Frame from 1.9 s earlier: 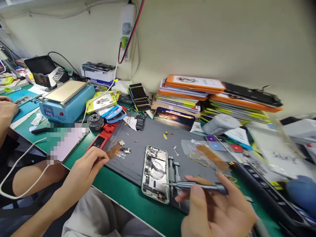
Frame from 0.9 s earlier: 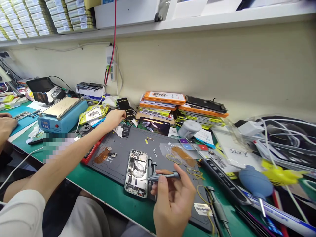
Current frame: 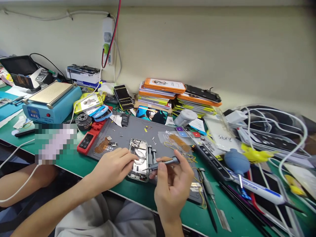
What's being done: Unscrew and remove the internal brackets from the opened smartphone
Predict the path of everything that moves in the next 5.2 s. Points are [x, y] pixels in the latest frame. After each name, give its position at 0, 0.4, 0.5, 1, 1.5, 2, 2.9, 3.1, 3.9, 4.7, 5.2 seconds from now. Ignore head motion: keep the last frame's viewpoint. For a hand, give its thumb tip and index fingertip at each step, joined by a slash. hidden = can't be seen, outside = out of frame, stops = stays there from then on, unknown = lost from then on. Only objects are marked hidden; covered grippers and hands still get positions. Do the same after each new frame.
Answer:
grey precision screwdriver: [162, 164] [149, 168] [144, 165] [138, 165] [138, 165] [138, 164] [132, 164] [132, 163] [133, 166] stops
left hand: [131, 161]/[136, 161] [126, 164]/[131, 165] [126, 165]/[131, 166] [127, 166]/[129, 169] stops
right hand: [160, 164]/[174, 153] [144, 170]/[159, 158] [141, 169]/[154, 157] [137, 168]/[145, 156] [137, 168]/[143, 157] [138, 168]/[144, 156] [133, 168]/[135, 156] [134, 168]/[134, 154] [134, 168]/[136, 157] [135, 167]/[137, 154] [135, 167]/[139, 153]

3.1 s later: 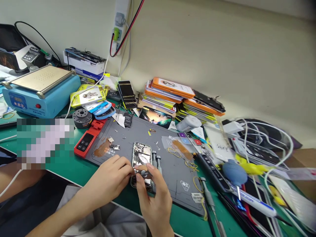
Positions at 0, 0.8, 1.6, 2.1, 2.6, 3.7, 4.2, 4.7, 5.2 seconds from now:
grey precision screwdriver: [141, 173] [143, 177] [144, 175] [144, 175] [144, 174] [148, 174] [156, 174] [158, 179] [155, 179]
left hand: [129, 173]/[131, 178] [130, 173]/[132, 177] [131, 173]/[132, 177] [131, 173]/[133, 177] [130, 174]/[133, 177] [131, 174]/[134, 176] [134, 177]/[132, 178] [129, 172]/[128, 179] [128, 173]/[127, 180]
right hand: [141, 177]/[148, 165] [141, 178]/[150, 169] [142, 176]/[152, 165] [142, 176]/[154, 165] [144, 176]/[156, 163] [144, 179]/[160, 165] [146, 174]/[170, 163] [148, 180]/[168, 170] [148, 180]/[165, 170]

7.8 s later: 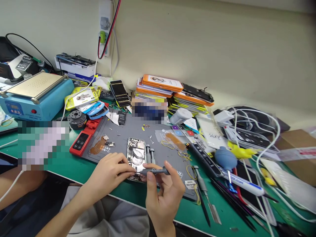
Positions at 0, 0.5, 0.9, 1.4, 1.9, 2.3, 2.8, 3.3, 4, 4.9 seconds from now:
grey precision screwdriver: [153, 171] [155, 171] [175, 160] [164, 161] [155, 162] stops
grey precision screwdriver: [149, 155] [149, 155] [149, 155] [149, 155] [148, 159] [155, 152] [160, 166] [151, 175] [139, 174] [142, 174]
left hand: [133, 170]/[134, 173] [132, 170]/[132, 173] [130, 166]/[130, 172] [129, 164]/[130, 171] [128, 164]/[128, 171] [129, 165]/[128, 171] [127, 164]/[128, 168] [128, 162]/[127, 167] [125, 160]/[125, 166] [130, 164]/[129, 168]
right hand: [149, 174]/[165, 163] [153, 172]/[167, 160] [169, 159]/[180, 149] [153, 150]/[151, 145] [145, 147]/[147, 147] [157, 139]/[158, 136] [153, 163]/[160, 156] [142, 174]/[154, 164] [134, 173]/[142, 164] [142, 176]/[148, 163]

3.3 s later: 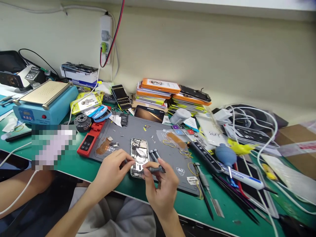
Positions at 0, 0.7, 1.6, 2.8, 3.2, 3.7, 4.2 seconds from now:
grey precision screwdriver: [155, 170] [140, 168] [144, 166] [143, 169] [140, 171] [139, 170] [144, 175]
left hand: [132, 161]/[132, 165] [130, 159]/[130, 165] [134, 162]/[134, 167] [127, 156]/[128, 162] [129, 159]/[130, 165] stops
right hand: [147, 170]/[157, 160] [139, 170]/[146, 160] [146, 173]/[151, 159] [142, 166]/[140, 163] [137, 170]/[134, 172] [137, 169]/[134, 171] [139, 171]/[134, 166]

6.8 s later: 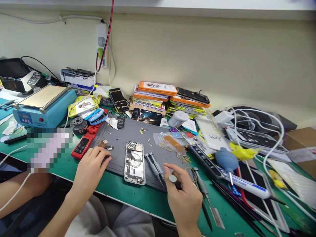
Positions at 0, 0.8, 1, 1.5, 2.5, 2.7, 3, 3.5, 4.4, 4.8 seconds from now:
grey precision screwdriver: [174, 180] [176, 181] [176, 182] [195, 174] [185, 171] [188, 172] [184, 169] [179, 165] [170, 168] hidden
left hand: [109, 156]/[109, 156] outside outside [120, 162]/[122, 166] [128, 174]/[127, 170] [131, 185]/[129, 173] [131, 184]/[126, 175] [131, 185]/[125, 176] [129, 182]/[125, 174] [131, 178]/[126, 170]
right hand: [165, 168]/[164, 167] [164, 170]/[167, 168] [165, 170]/[167, 168] [182, 168]/[186, 161] [177, 169]/[195, 169] [179, 168]/[196, 171] [178, 169]/[193, 168] [173, 166]/[180, 155] [169, 166]/[165, 158] [175, 166]/[165, 156]

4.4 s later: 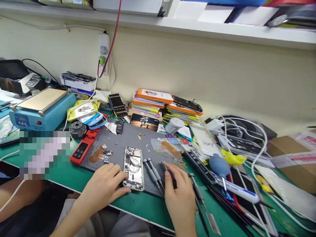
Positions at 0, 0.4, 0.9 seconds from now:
left hand: [128, 189]/[124, 181] [131, 185]/[126, 176] [131, 184]/[126, 174]

